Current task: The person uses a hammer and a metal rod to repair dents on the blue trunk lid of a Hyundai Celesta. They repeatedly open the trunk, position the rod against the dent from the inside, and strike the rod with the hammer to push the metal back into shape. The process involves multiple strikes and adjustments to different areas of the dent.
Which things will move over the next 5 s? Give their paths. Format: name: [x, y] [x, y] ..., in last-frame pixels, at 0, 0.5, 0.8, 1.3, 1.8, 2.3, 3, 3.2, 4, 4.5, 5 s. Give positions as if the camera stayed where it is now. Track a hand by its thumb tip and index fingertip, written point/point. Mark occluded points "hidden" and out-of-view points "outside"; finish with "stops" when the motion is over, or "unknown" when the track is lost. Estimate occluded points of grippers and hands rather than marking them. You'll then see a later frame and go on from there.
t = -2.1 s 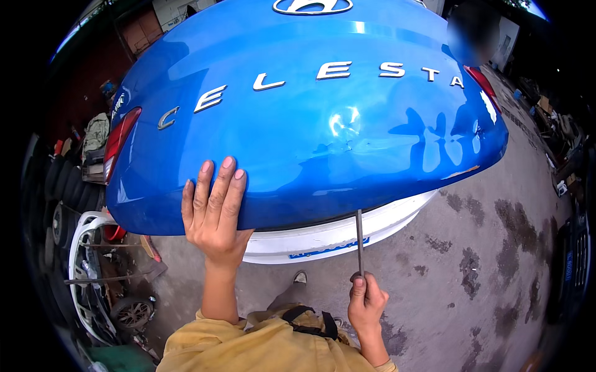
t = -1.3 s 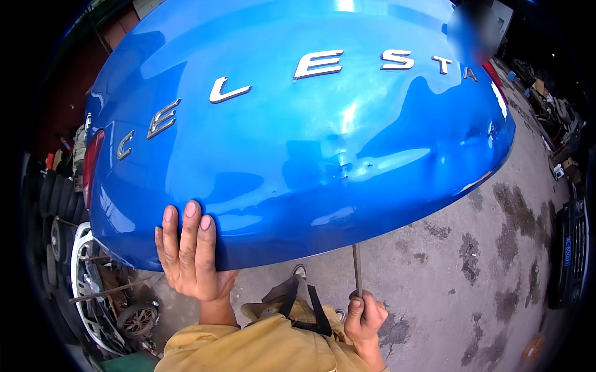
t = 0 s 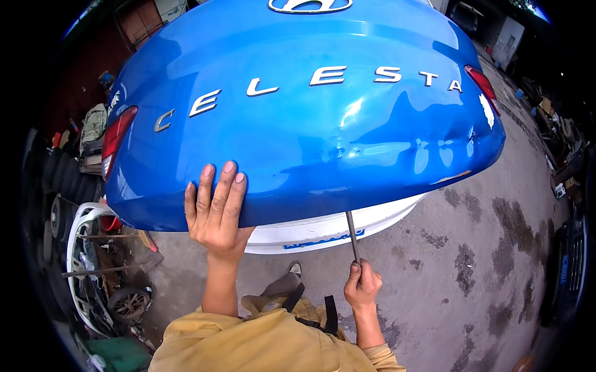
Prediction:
metal rod with handle: [354, 244] [376, 233] [378, 224] [389, 237] [379, 228] [381, 232] [389, 233] [402, 224] [412, 212] [406, 212] [400, 204]
left hand: [257, 196]/[243, 173] [239, 199]/[260, 167] [234, 203]/[255, 171] [255, 202]/[268, 188] [239, 211]/[253, 178] [246, 207]/[265, 176] [248, 209]/[264, 180] [248, 206]/[256, 178] [246, 201]/[253, 169] [242, 201]/[248, 175] [248, 195]/[228, 182]
right hand: [353, 263]/[354, 263] [385, 258]/[389, 264] [388, 246]/[393, 253] [397, 247]/[398, 247] [392, 246]/[392, 246] [391, 257]/[393, 256] [401, 253]/[403, 253] [416, 243]/[418, 241] [425, 228]/[426, 226] [416, 223]/[418, 223] [414, 220]/[415, 218]

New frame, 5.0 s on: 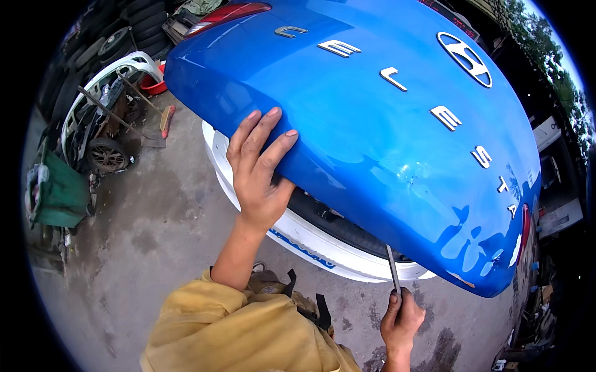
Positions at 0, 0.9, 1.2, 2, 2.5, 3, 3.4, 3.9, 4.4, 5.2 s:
blue trunk lid: [399, 121] [387, 129] [386, 127] [384, 130] [387, 132] [382, 128] [384, 129] [390, 134] [387, 127] [387, 124]
metal rod with handle: [394, 272] [369, 277] [377, 274] [380, 279] [389, 284] [388, 289] [387, 275] [391, 274] [392, 280] [392, 273]
left hand: [295, 159]/[294, 133] [249, 149]/[266, 142] [252, 145]/[273, 143] [249, 153]/[266, 145] [252, 150]/[271, 143] [245, 154]/[261, 147] [251, 152]/[276, 153] [253, 145]/[277, 147] [248, 150]/[276, 150] [255, 149]/[279, 149]
right hand: [393, 292]/[395, 291] [368, 288]/[369, 291] [376, 291]/[376, 295] [373, 291]/[386, 285] [385, 307]/[389, 315] [399, 288]/[398, 300] [392, 297]/[395, 305] [397, 298]/[398, 303] [405, 289]/[403, 301] [393, 300]/[395, 309]

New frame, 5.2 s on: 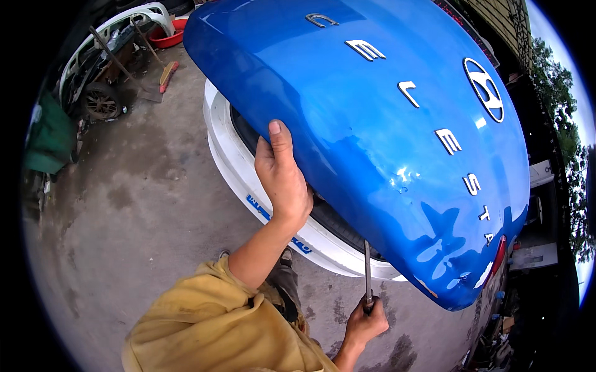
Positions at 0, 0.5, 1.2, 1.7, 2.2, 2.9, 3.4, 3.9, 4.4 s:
left hand: [271, 121]/[292, 128] [270, 120]/[289, 138] [255, 127]/[274, 121] [262, 129]/[283, 134] [264, 128]/[281, 118] [259, 137]/[280, 126] [274, 127]/[292, 123] [259, 136]/[277, 126] [272, 124]/[292, 131]
right hand: [365, 297]/[366, 305] [369, 291]/[369, 301] [382, 289]/[376, 303] [366, 294]/[365, 303] [381, 291]/[381, 299] [364, 288]/[364, 293] [373, 288]/[378, 298] [384, 283]/[383, 292] [386, 287]/[383, 298]

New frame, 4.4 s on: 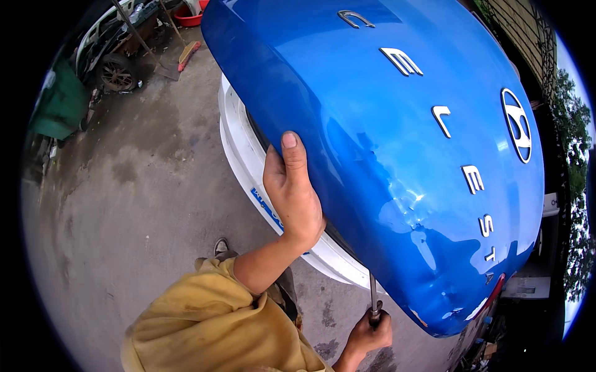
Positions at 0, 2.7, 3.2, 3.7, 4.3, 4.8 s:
blue trunk lid: [428, 163] [534, 215] [573, 162] [505, 119] [472, 141] [494, 220]
metal rod with handle: [373, 292] hidden [581, 230] [463, 283] [419, 290] [413, 287]
body hammer: hidden hidden [384, 245] [330, 331] [433, 355] [530, 338]
left hand: [284, 132]/[306, 140] [571, 182]/[565, 196] unknown
right hand: [378, 307]/[374, 318] [358, 230]/[365, 232] [373, 260]/[379, 259] [306, 326]/[309, 325] [394, 367]/[399, 349] [493, 359]/[499, 325]

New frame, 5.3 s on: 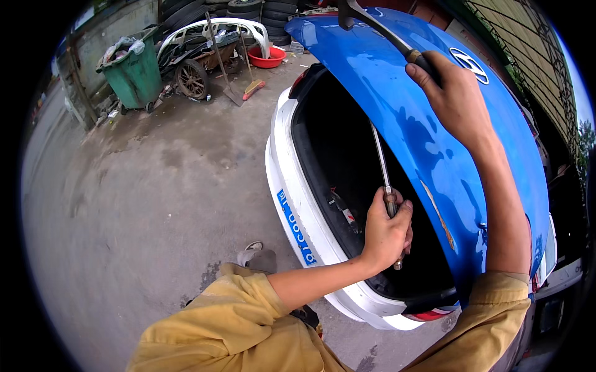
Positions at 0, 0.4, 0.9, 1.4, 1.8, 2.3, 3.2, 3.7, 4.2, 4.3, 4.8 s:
blue trunk lid: [438, 130] [430, 127] [429, 124] [433, 104] [426, 112] [439, 98] [448, 99] [431, 106] [421, 100] stops
metal rod with handle: [386, 177] [381, 178] [384, 174] [388, 174] [388, 172] [392, 170] [392, 172] [380, 175] [367, 189] [367, 190] [374, 191]
body hammer: [396, 43] [365, 40] [368, 29] [367, 46] [380, 40] [415, 75] [398, 49] [425, 22] [368, 34] [372, 21] [361, 38]
left hand: [410, 200]/[401, 204] [406, 203]/[398, 206] [411, 199]/[403, 203] [415, 199]/[405, 202] [416, 197]/[406, 200] [418, 194]/[409, 198] [420, 193]/[411, 197] [408, 200]/[399, 203] [390, 214]/[382, 217] [391, 214]/[382, 217] [395, 213]/[388, 217]
right hand: [409, 68]/[422, 72] [382, 63]/[398, 67] [380, 51]/[394, 56] [377, 49]/[393, 54] [403, 71]/[419, 80] [430, 97]/[445, 106] [409, 73]/[424, 80] [437, 51]/[450, 66] [379, 47]/[393, 57] [382, 44]/[394, 55] [374, 49]/[389, 57]

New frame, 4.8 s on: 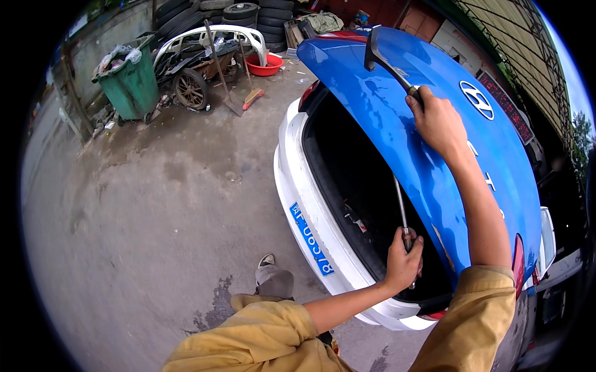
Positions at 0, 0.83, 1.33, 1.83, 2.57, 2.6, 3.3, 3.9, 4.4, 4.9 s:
blue trunk lid: [442, 139] [440, 131] [445, 137] [445, 134] [445, 130] [446, 133] [441, 127] [444, 99] hidden hidden
metal rod with handle: [403, 217] [407, 211] [406, 210] [408, 210] [406, 208] [405, 210] [407, 205] [482, 227] hidden hidden
body hammer: [399, 77] [385, 82] [396, 86] [399, 73] [399, 65] [402, 62] [444, 79] [359, 320] [360, 255] [365, 251]
left hand: [421, 236]/[415, 239] [425, 231]/[420, 234] [426, 231]/[420, 234] [429, 229]/[422, 234] [427, 229]/[419, 233] [427, 230]/[419, 233] [428, 225]/[421, 229] [496, 197]/[489, 200] [508, 145]/[501, 154] [520, 141]/[507, 144]
right hand: [411, 91]/[422, 98] [399, 98]/[412, 104] [411, 110]/[423, 114] [411, 98]/[422, 102] [410, 84]/[420, 89] [413, 82]/[422, 88] [455, 110]/[454, 128] [351, 316]/[343, 322] [359, 270]/[363, 270] [374, 261]/[382, 254]

